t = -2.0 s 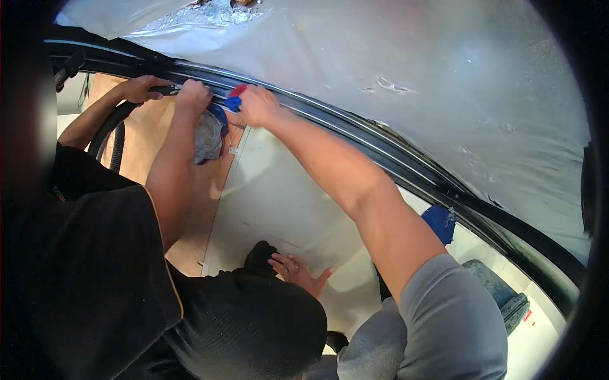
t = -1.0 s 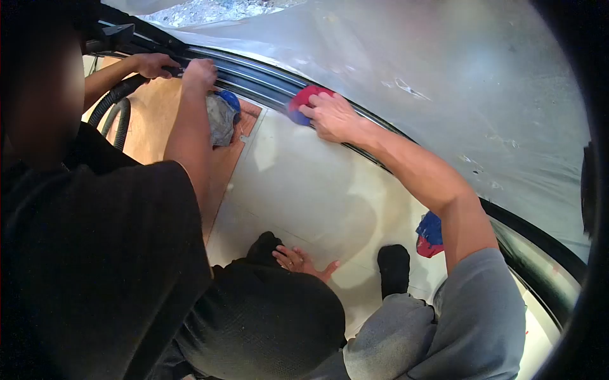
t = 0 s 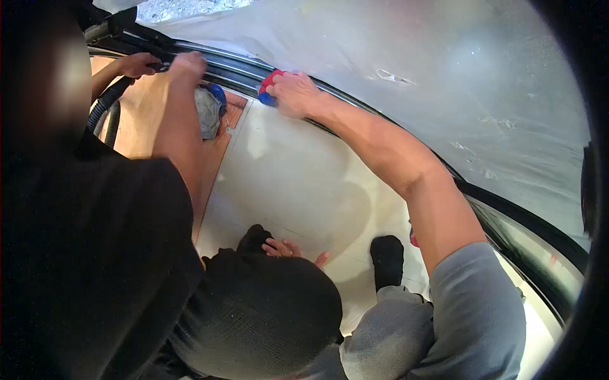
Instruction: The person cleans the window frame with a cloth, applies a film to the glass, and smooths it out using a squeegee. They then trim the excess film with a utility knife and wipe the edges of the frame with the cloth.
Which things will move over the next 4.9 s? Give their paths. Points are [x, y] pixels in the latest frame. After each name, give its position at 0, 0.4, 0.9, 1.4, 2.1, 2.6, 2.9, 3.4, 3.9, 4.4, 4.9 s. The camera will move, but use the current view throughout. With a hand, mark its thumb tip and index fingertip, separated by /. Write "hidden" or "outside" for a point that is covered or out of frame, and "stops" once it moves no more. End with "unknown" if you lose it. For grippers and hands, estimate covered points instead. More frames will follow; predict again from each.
red and blue cloth: [271, 87] [269, 78] [345, 113] [270, 81] [319, 91] [335, 101] [299, 85] [392, 141] [301, 89] [415, 151] [335, 109]
right hand: [286, 103]/[276, 96] [275, 97]/[268, 91] [340, 133]/[336, 115] [279, 96]/[276, 78] [332, 111]/[323, 97] [342, 120]/[337, 107] [303, 101]/[299, 91] [383, 151]/[387, 137] [292, 99]/[296, 91] [406, 163]/[411, 151] [350, 132]/[352, 113]

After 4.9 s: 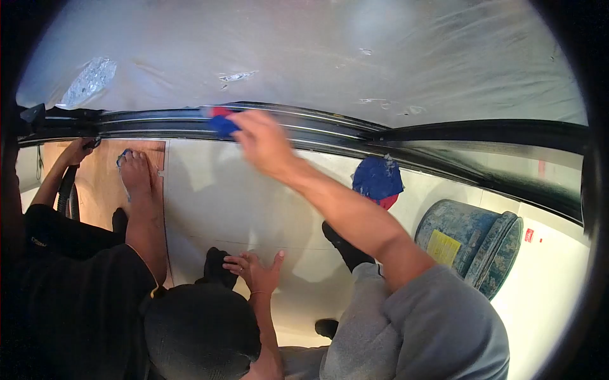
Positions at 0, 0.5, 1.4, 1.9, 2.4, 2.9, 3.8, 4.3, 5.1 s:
red and blue cloth: [222, 122] [258, 131] [377, 218] [453, 333] [447, 299] [457, 292] [472, 283] [494, 257] [494, 233]
left hand: [282, 254]/[241, 254] [291, 271]/[252, 253] [324, 296]/[320, 291] [312, 296]/[289, 267] [340, 303]/[322, 273] [379, 300]/[363, 275] [358, 307]/[335, 276] [287, 324]/[266, 305] [316, 314]/[289, 295]
right hand: [242, 135]/[236, 118] [262, 134]/[262, 132] [396, 200]/[396, 179] [460, 328]/[469, 320] [449, 301]/[462, 294] [458, 294]/[467, 287] [470, 288]/[479, 281] [495, 258]/[502, 248] [499, 233]/[502, 219]

